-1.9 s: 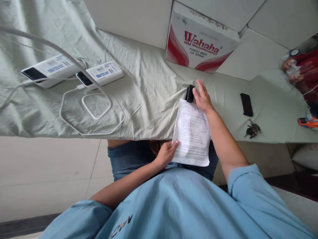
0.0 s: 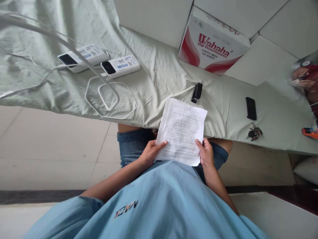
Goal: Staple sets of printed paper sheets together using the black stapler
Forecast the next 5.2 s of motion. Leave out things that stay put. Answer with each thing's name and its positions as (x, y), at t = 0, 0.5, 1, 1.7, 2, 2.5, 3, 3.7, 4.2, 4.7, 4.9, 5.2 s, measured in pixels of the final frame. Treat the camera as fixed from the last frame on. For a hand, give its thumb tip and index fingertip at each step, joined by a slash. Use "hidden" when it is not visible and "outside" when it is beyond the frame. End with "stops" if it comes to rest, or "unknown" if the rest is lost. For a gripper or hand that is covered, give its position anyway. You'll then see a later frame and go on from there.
stack of printed paper sheets: (182, 131) (190, 132) (184, 130) (187, 131) (187, 132) (187, 131) (187, 131) (185, 131) (184, 130) stops
left hand: (169, 142)/(168, 146) (167, 138)/(169, 144) (168, 138)/(171, 138) stops
right hand: (195, 140)/(196, 140) (209, 141)/(207, 140) (213, 142)/(208, 140) (202, 138)/(199, 137) (202, 138)/(199, 138) (201, 137)/(199, 139) (207, 135)/(207, 136) (204, 135)/(204, 136) (202, 133)/(202, 135) (201, 133)/(201, 135) (203, 136)/(202, 138) (201, 139)/(198, 139)

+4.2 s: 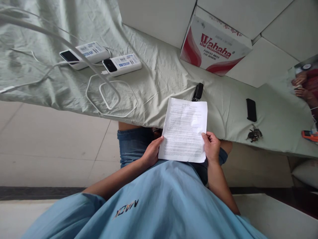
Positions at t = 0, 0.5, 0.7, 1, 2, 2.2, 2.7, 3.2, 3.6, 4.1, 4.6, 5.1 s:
stack of printed paper sheets: (184, 130) (183, 130) (183, 129) (183, 129) (190, 134) (191, 130) (195, 126) (197, 123) (192, 128) (182, 130) (185, 128) (180, 130)
left hand: (167, 136)/(170, 138) (168, 136)/(170, 139) (168, 137)/(170, 139) (168, 137)/(170, 139) (177, 137)/(176, 146) (180, 131)/(180, 140) (186, 126)/(185, 136) (186, 125)/(186, 135) (181, 130)/(181, 139) (168, 136)/(169, 144) (173, 134)/(173, 141) (167, 138)/(168, 145)
right hand: (202, 133)/(202, 135) (201, 133)/(201, 135) (203, 136)/(202, 139) (201, 139)/(197, 139) (207, 111)/(207, 113) (205, 107)/(206, 109) (212, 100)/(212, 100) (193, 89)/(194, 82) (205, 84)/(205, 80) (222, 128)/(220, 128) (222, 128)/(219, 127) (210, 134)/(206, 137)

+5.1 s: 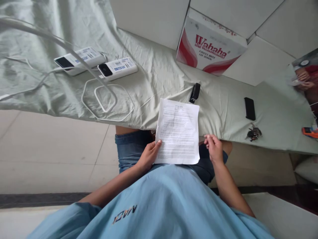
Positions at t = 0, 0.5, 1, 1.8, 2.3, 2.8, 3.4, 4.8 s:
stack of printed paper sheets: (178, 132) (181, 135) (190, 135) (182, 133) (182, 133) (180, 133) (179, 131) (177, 132)
left hand: (165, 140)/(166, 147) (163, 137)/(165, 143) (163, 140)/(165, 137) (162, 139)/(166, 136) (162, 140)/(164, 137) (162, 140)/(164, 138) stops
right hand: (208, 135)/(205, 137) (195, 142)/(194, 142) (212, 141)/(210, 141) (199, 138)/(198, 140) (201, 136)/(201, 140) (198, 136)/(198, 138) (197, 133)/(196, 134) (188, 155)/(188, 159)

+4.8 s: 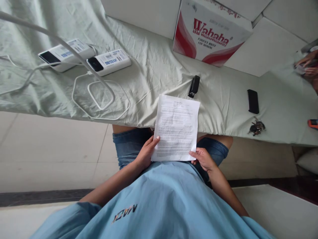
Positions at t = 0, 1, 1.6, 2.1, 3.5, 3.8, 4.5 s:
stack of printed paper sheets: (176, 129) (179, 134) stops
left hand: (162, 137)/(164, 137) (170, 140)/(167, 150) (167, 139)/(169, 148) (165, 138)/(168, 146) (162, 134)/(168, 138) (163, 133)/(168, 138) (166, 133)/(170, 136)
right hand: (188, 153)/(188, 155) (184, 102)/(179, 99) (177, 100)/(177, 104) (175, 101)/(176, 104) (173, 100)/(173, 103) (173, 101)/(173, 103) (178, 99)/(176, 103)

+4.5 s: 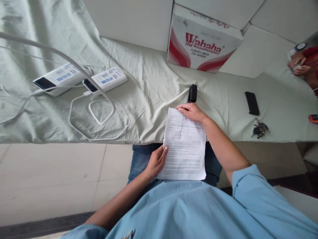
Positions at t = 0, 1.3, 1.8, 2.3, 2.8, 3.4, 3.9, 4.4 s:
stack of printed paper sheets: (183, 145) (198, 140) (198, 135) (198, 134) (193, 139) (185, 142) (183, 140) (180, 139)
left hand: (169, 146)/(173, 148) (187, 130)/(187, 137) (190, 134)/(189, 141) (188, 134)/(186, 140) (180, 140)/(179, 145) (172, 149)/(173, 149) (173, 160)/(171, 165) (172, 161)/(168, 165)
right hand: (178, 110)/(176, 113) (195, 105)/(194, 108) (198, 103)/(196, 106) (189, 96)/(187, 86) (209, 95)/(209, 85) (216, 109)/(216, 104) (215, 109)/(216, 105) (208, 117)/(204, 118)

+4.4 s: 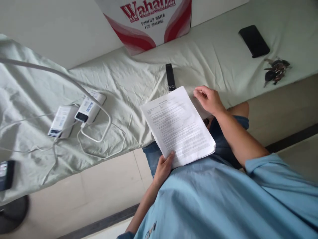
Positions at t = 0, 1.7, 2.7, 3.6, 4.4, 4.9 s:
stack of printed paper sheets: (178, 127) (189, 125) stops
left hand: (175, 151)/(178, 154) (168, 144)/(170, 143) (169, 145)/(168, 144) (169, 144)/(172, 142) (171, 143)/(174, 142) (173, 143)/(178, 144)
right hand: (194, 92)/(194, 94) (200, 95)/(202, 100) (201, 93)/(201, 93) (196, 90)/(200, 85) (200, 94)/(200, 94) (196, 95)/(198, 96)

